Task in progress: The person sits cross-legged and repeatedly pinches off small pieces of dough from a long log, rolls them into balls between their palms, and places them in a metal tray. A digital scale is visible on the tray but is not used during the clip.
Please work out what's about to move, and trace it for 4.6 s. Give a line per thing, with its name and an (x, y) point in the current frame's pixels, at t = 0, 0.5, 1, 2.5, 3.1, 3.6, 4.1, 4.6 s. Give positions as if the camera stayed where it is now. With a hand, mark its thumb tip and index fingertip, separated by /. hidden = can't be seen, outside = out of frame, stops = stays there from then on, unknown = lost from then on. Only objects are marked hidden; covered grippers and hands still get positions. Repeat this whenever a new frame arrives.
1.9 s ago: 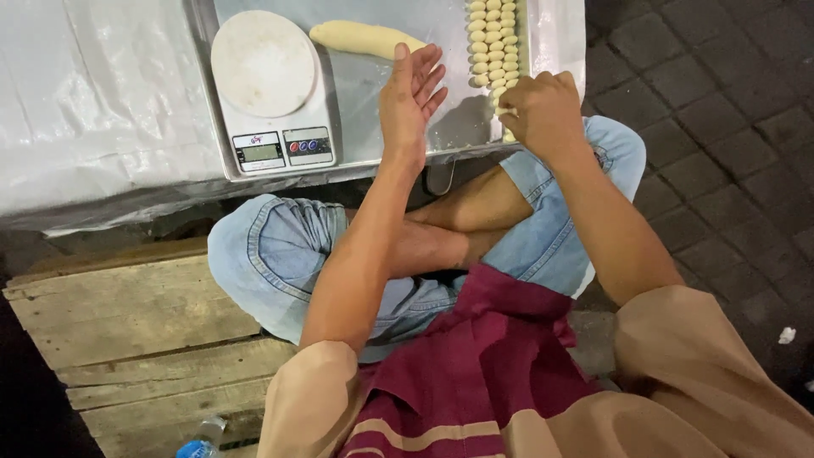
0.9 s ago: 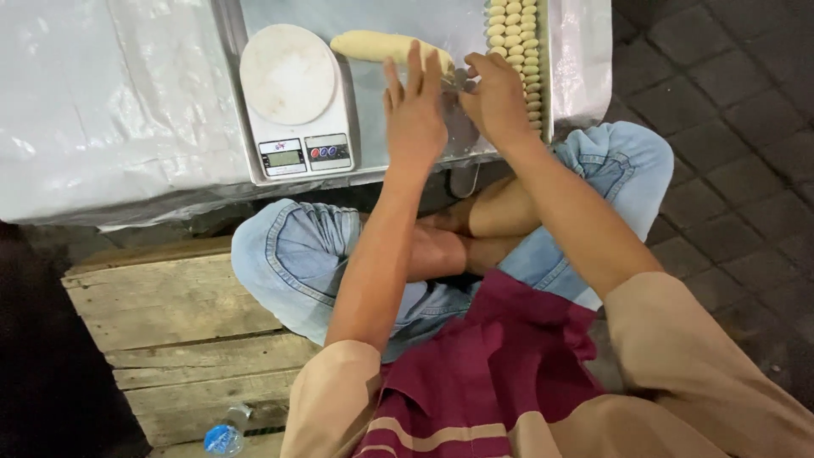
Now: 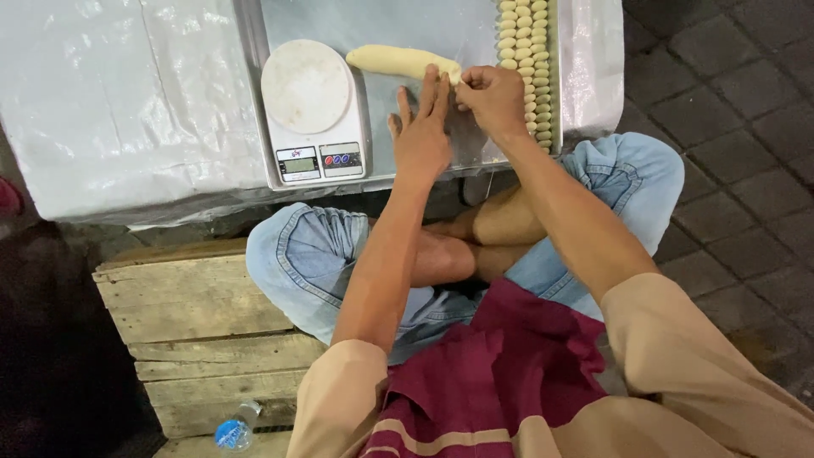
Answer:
small dough piece: (458, 80) (473, 100) hidden (465, 116) (464, 111) (469, 109) (478, 113) (471, 103)
left hand: (430, 136)/(445, 75) (459, 117)/(451, 79) (343, 71)/(342, 62) (459, 114)/(457, 111) (461, 109)/(462, 111) (464, 105)/(468, 113) (470, 116)/(477, 98) (466, 104)/(468, 113)
right hand: (461, 88)/(460, 98) (481, 103)/(477, 93) (533, 96)/(519, 94) (472, 112)/(475, 103) (470, 114)/(466, 109) (471, 114)/(472, 105) (482, 107)/(487, 116) (476, 109)/(478, 102)

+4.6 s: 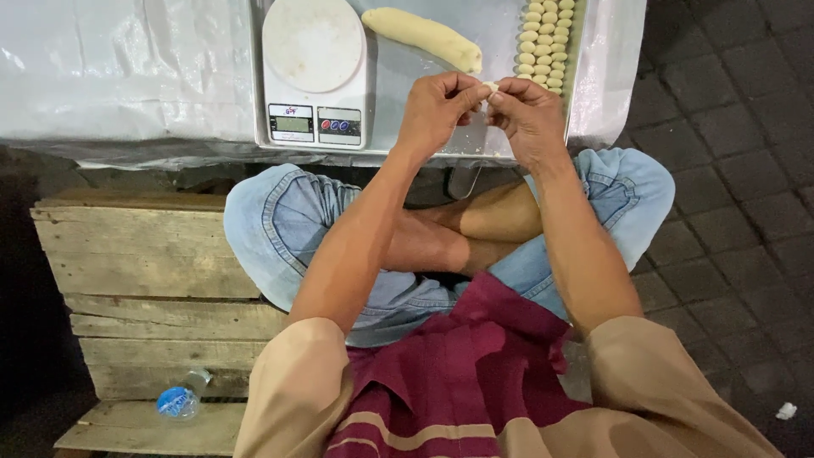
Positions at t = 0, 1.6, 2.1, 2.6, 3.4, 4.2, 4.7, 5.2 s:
small dough piece: (490, 88) hidden hidden hidden (455, 114) (538, 132) (535, 132) hidden
left hand: (487, 87)/(486, 97) (476, 105)/(490, 79) (455, 88)/(495, 68) (429, 80)/(490, 43) (426, 57)/(490, 58) (439, 45)/(485, 48) (469, 49)/(496, 54) (467, 49)/(483, 43)
right hand: (493, 95)/(495, 88) (525, 69)/(509, 34) (424, 138)/(469, 25) (472, 95)/outside (522, 49)/outside (538, 135)/(542, 128) (550, 130)/(552, 139) (544, 135)/(547, 138)

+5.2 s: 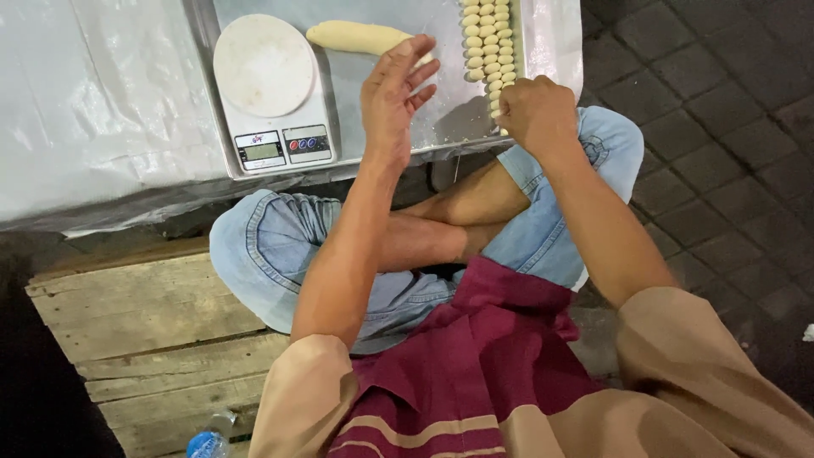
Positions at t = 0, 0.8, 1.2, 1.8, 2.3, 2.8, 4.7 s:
long dough log: (368, 38) (368, 38) (368, 38) (368, 38) (368, 38) (368, 38) outside
smartphone: hidden hidden hidden (280, 326) (296, 335) (296, 338) hidden
left hand: (408, 49)/(423, 39) (283, 321)/(235, 334) (299, 318)/(267, 325) (295, 319)/(257, 329) (291, 324)/(252, 348) (266, 325)/(266, 321) outside
right hand: (507, 115)/(511, 117) (458, 112)/(467, 112) (460, 116)/(469, 115) stops

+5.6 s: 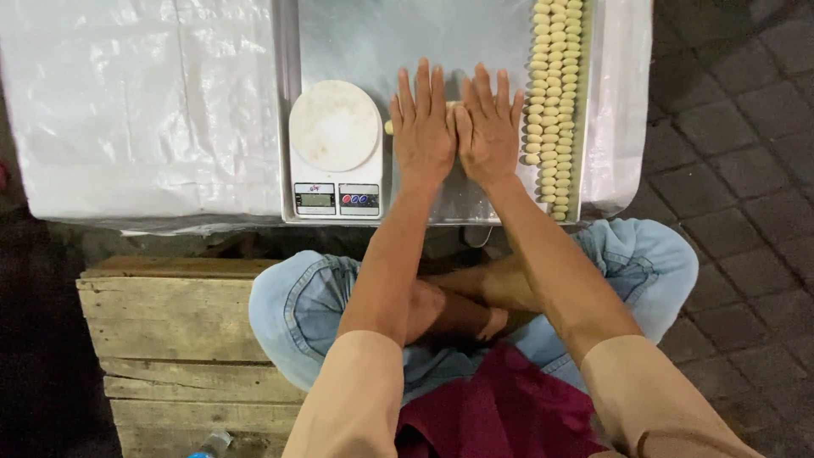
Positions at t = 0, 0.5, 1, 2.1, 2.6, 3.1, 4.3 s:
long dough log: (452, 114) (447, 69) (446, 92) (453, 106) hidden hidden (433, 72)
left hand: (452, 104)/(437, 67) (430, 53)/(434, 65) unknown

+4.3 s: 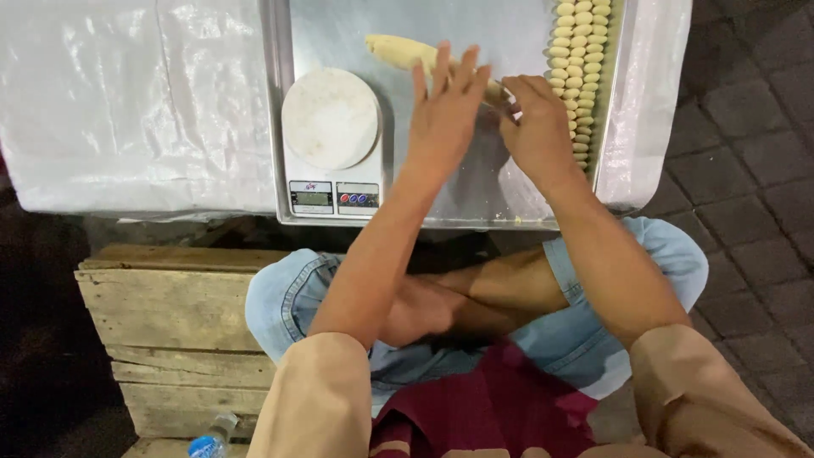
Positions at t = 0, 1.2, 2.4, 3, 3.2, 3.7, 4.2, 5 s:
left hand: (454, 108)/(484, 67) (505, 120)/(508, 111) (497, 174)/(496, 169) (507, 176)/(507, 164) (510, 182)/(511, 171) (515, 182)/(513, 169) (504, 173)/(503, 179) (504, 172)/(507, 166)
right hand: (508, 114)/(501, 84) (505, 126)/(514, 103) (508, 175)/(510, 166) (504, 176)/(511, 162) (511, 174)/(513, 169) (514, 167)/(515, 162) (505, 176)/(512, 160) (510, 168)/(512, 160)

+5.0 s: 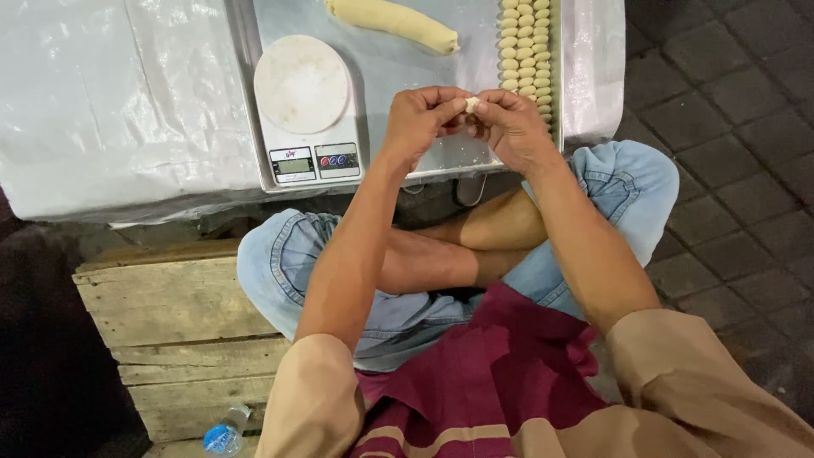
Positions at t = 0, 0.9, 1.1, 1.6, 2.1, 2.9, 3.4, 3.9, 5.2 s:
left hand: (466, 101)/(469, 98) (470, 107)/(477, 93) (476, 109)/(482, 86) (467, 95)/(473, 96) (477, 93)/(475, 122) (442, 86)/(449, 73) (443, 87)/(498, 94) (406, 88)/(469, 85) (423, 107)/(472, 90)
right hand: (475, 105)/(476, 98) (482, 98)/(480, 98) (485, 99)/(487, 103) (476, 102)/(472, 98) (472, 106)/(477, 105) (464, 112)/(459, 114) (441, 136)/(454, 45) (416, 142)/(436, 26) (419, 111)/(440, 27)

